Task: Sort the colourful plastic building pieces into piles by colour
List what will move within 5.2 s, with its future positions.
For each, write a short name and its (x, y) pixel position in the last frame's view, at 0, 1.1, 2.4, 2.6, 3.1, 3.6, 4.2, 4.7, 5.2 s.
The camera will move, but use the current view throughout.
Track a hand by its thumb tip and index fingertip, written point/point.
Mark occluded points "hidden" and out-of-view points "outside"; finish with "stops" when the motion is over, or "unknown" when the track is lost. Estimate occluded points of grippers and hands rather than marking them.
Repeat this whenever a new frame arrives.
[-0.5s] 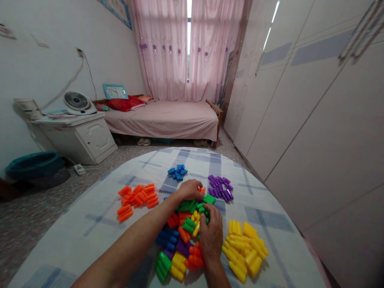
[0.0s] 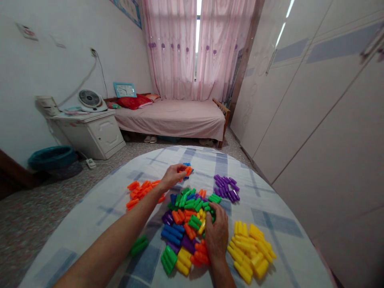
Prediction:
orange plastic building piece: (202, 193) (202, 193) (161, 178) (157, 177) stops
green plastic building piece: (181, 200) (181, 200) (181, 200) (181, 200) (180, 201) (153, 210) (139, 240) (139, 239) (134, 236)
left hand: (188, 172)/(189, 170) (164, 174)/(165, 169) (163, 176)/(171, 171) (152, 179)/(160, 175) (182, 209)/(187, 196) (157, 215)/(159, 199) (151, 242)/(152, 226) (151, 238)/(152, 224) (144, 231)/(148, 221)

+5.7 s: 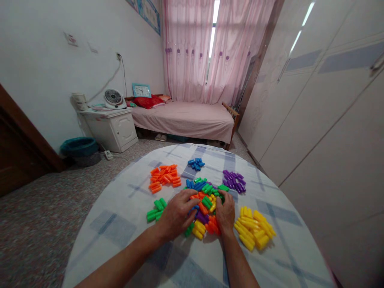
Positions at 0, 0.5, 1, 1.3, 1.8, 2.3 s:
green plastic building piece: (207, 202) (208, 205) (188, 198) (163, 199) stops
left hand: (194, 210)/(201, 204) (208, 211)/(212, 209) (188, 201)/(191, 197) (164, 202)/(166, 196) (189, 192)/(192, 187) (204, 190)/(205, 187)

